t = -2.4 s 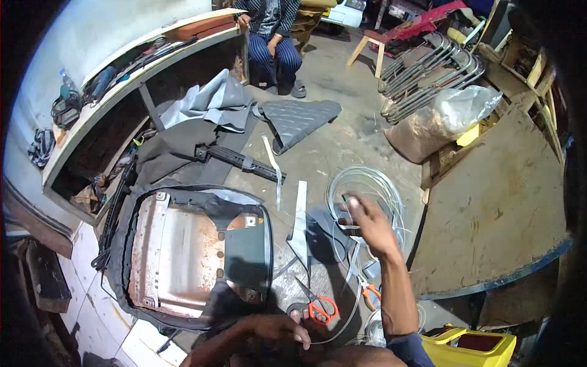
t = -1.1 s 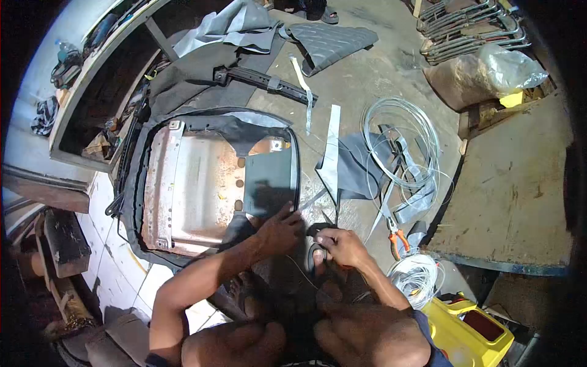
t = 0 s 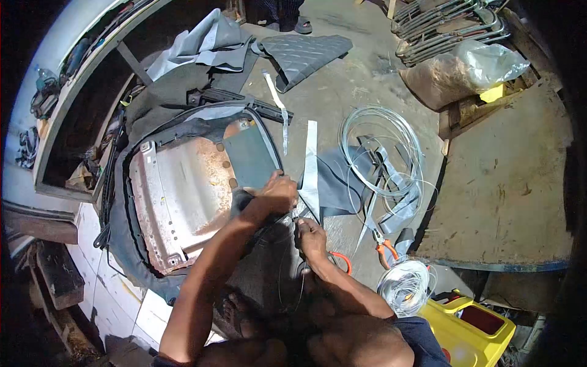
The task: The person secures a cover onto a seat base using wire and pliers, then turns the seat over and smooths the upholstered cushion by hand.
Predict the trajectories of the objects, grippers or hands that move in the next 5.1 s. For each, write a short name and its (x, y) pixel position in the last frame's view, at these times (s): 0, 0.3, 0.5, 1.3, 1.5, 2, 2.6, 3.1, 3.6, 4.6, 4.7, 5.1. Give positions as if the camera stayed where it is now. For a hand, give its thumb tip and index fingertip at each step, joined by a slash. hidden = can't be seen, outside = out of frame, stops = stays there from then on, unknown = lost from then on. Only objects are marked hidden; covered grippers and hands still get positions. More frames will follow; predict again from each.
metal seat base with grey cover: (197, 197) (196, 196) (194, 196) (188, 195) (188, 194) (189, 195) (188, 197) (186, 200) (186, 200) (189, 204) (186, 207) (182, 242)
length of thin wire: (301, 284) (300, 286) (296, 282) (296, 232) (294, 224) (293, 221) (294, 218) (301, 223) (299, 213) (290, 197) (286, 207) (284, 204)
left hand: (293, 202)/(290, 200) (292, 203)/(291, 201) (290, 207)/(292, 206) (293, 207)/(295, 206) (290, 209)/(294, 206) (292, 204)/(293, 205) (292, 206)/(295, 205) (291, 207)/(293, 208) (293, 208)/(295, 204) (268, 243)/(268, 229) (263, 255)/(265, 243) (211, 318)/(214, 311)
right hand: (300, 221)/(296, 222) (302, 219)/(297, 221) (298, 212)/(293, 216) (305, 247)/(299, 251) (301, 221)/(298, 228) (300, 218)/(299, 223) (295, 219)/(299, 223) (299, 230)/(303, 237) (302, 214)/(306, 216) (289, 207)/(295, 209) (287, 222)/(291, 223) (275, 272)/(273, 267)

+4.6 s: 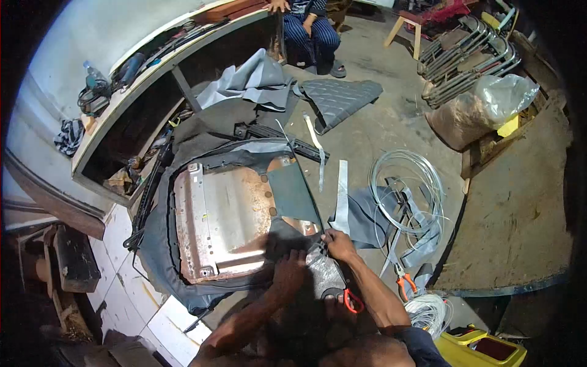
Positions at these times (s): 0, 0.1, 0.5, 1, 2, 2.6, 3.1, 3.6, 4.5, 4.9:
metal seat base with grey cover: (233, 222) (230, 224) (219, 254) (212, 251) (211, 252) stops
orange-handled pliers: (404, 280) (404, 280) (404, 280) (404, 280) (401, 277) (323, 200) (323, 198) (327, 213) (314, 236) (331, 239)
length of thin wire: (321, 229) (317, 238) (315, 235) (311, 230) (307, 225) stops
left hand: (298, 267)/(299, 255) (292, 277)/(296, 266) (232, 329)/(236, 323) (308, 248)/(300, 234) (296, 228)/(294, 223) (298, 231)/(295, 228) stops
right hand: (320, 238)/(325, 240) (317, 251)/(321, 252) (302, 292)/(301, 288) (319, 243)/(319, 238) (396, 287)/(405, 274) (376, 255)/(387, 244) (356, 188)/(362, 175) (332, 218)/(338, 214) (326, 252)/(325, 235) (337, 252)/(342, 244)

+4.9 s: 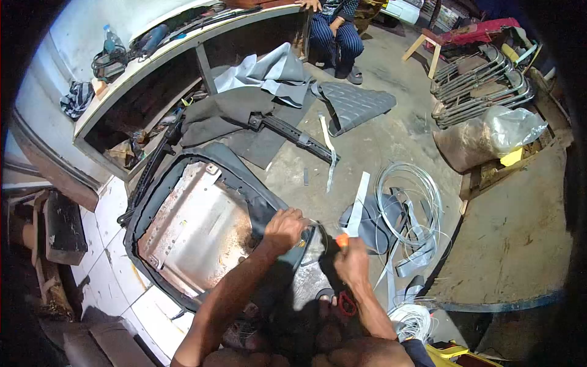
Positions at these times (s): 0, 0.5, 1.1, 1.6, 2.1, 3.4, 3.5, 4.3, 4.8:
metal seat base with grey cover: (211, 234) (213, 234) (210, 232) (211, 236) (217, 234) (232, 229) stops
orange-handled pliers: (339, 239) (386, 194) (405, 231) (373, 263) (306, 318) (328, 302) (339, 299) (315, 306) (326, 299)
length of thin wire: (317, 223) (342, 210) (323, 232) (322, 239) (320, 242) (307, 288) (311, 280) (304, 287) (306, 285)
left hand: (304, 230)/(305, 226) (300, 231)/(306, 222) (312, 231)/(314, 222) (322, 226)/(322, 224) (290, 284)/(293, 276) (290, 300)/(291, 290) (299, 291)/(301, 281) (297, 293)/(297, 289) (295, 301)/(301, 289)
right hand: (342, 253)/(347, 245) (379, 206)/(378, 208) (395, 244)/(398, 232) (371, 278)/(372, 264) (315, 326)/(309, 321) (333, 312)/(328, 309) (344, 312)/(341, 307) (320, 311)/(313, 307) (331, 306)/(334, 301)

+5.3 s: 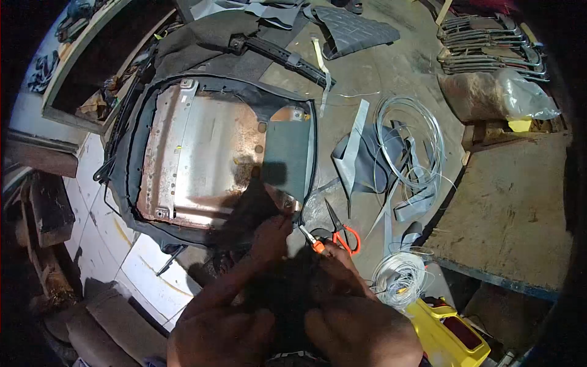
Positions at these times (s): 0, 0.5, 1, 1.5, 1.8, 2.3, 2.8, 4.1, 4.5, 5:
metal seat base with grey cover: (216, 161) (213, 160) (215, 161) (180, 176) (175, 183) (177, 182) (170, 168) stops
orange-handled pliers: (316, 244) (317, 243) (353, 228) (346, 207) (327, 205) (306, 185) (295, 163) (306, 149) (299, 131) (273, 122)
length of thin wire: (300, 226) (299, 225) (309, 205) (309, 205) (309, 205) (284, 185) (269, 180) (264, 164) (250, 159) (252, 180)
left hand: (286, 237)/(288, 227) (286, 237)/(288, 227) (288, 242)/(291, 229) (198, 279)/(209, 268) (182, 283)/(183, 277) (299, 231)/(307, 210) (277, 224)/(274, 225) (253, 172)/(250, 197) (228, 157)/(234, 182) (194, 194)/(198, 203)
right hand: (319, 256)/(317, 253) (325, 252)/(326, 248) (355, 245)/(357, 231) (353, 226)/(354, 209) (340, 223)/(336, 206) (322, 194)/(318, 183) (306, 171)/(307, 160) (313, 159)/(319, 148) (316, 140)/(314, 126) (298, 130)/(294, 118)

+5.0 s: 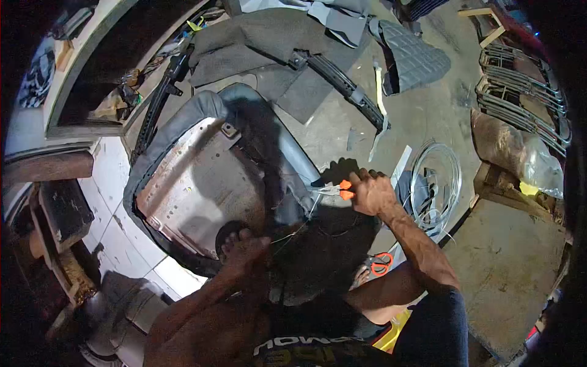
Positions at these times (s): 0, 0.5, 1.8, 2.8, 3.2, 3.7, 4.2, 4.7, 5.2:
metal seat base with grey cover: (216, 188) (216, 188) (216, 188) (216, 188) (216, 188) (215, 184) (220, 199) (219, 175) (220, 180)
orange-handled pliers: (341, 190) (326, 181) (328, 210) (341, 269) (350, 266) (385, 264) stops
length of thin wire: (305, 220) (292, 224) (271, 196) (331, 248) (335, 236) stops
left hand: (260, 243)/(255, 240) (255, 250)/(252, 247) (349, 265)/(347, 266) (374, 158)/(379, 166) (393, 200)/(374, 192) (169, 221)/(174, 215) (192, 293)/(188, 283) (157, 251)/(163, 239) (160, 242)/(166, 229)
right hand: (358, 194)/(356, 180) (344, 189)/(340, 168) (330, 216)/(335, 199) (332, 280)/(344, 267) (347, 271)/(350, 254) (400, 181)/(400, 175) (360, 238)/(355, 229) (339, 182)/(339, 172) (279, 163)/(287, 148)

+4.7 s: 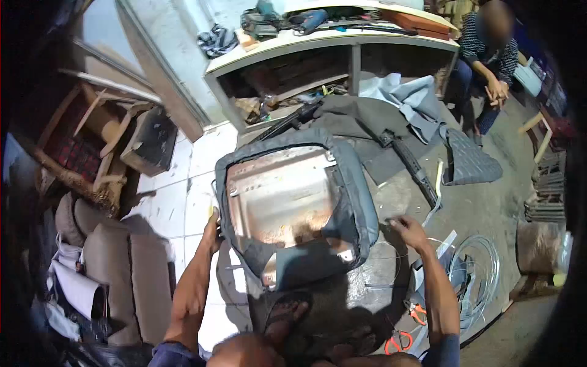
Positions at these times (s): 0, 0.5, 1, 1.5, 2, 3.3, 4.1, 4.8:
metal seat base with grey cover: (292, 209) (288, 205) (292, 159) (291, 177) (286, 203) (200, 199) (203, 168) (299, 131)
left hand: (215, 209)/(220, 214) (226, 200)/(234, 202) (208, 173)/(210, 163) (216, 158)/(214, 147) (296, 252)/(292, 250) (129, 257)/(151, 202) (236, 177)/(257, 177) (379, 189)/(383, 184)
right hand: (392, 223)/(394, 221) (352, 192)/(360, 192) (381, 194)/(398, 165) (378, 227)/(416, 191) (374, 215)/(393, 173) (272, 181)/(263, 138) (240, 199)/(265, 95) (365, 152)/(410, 68)

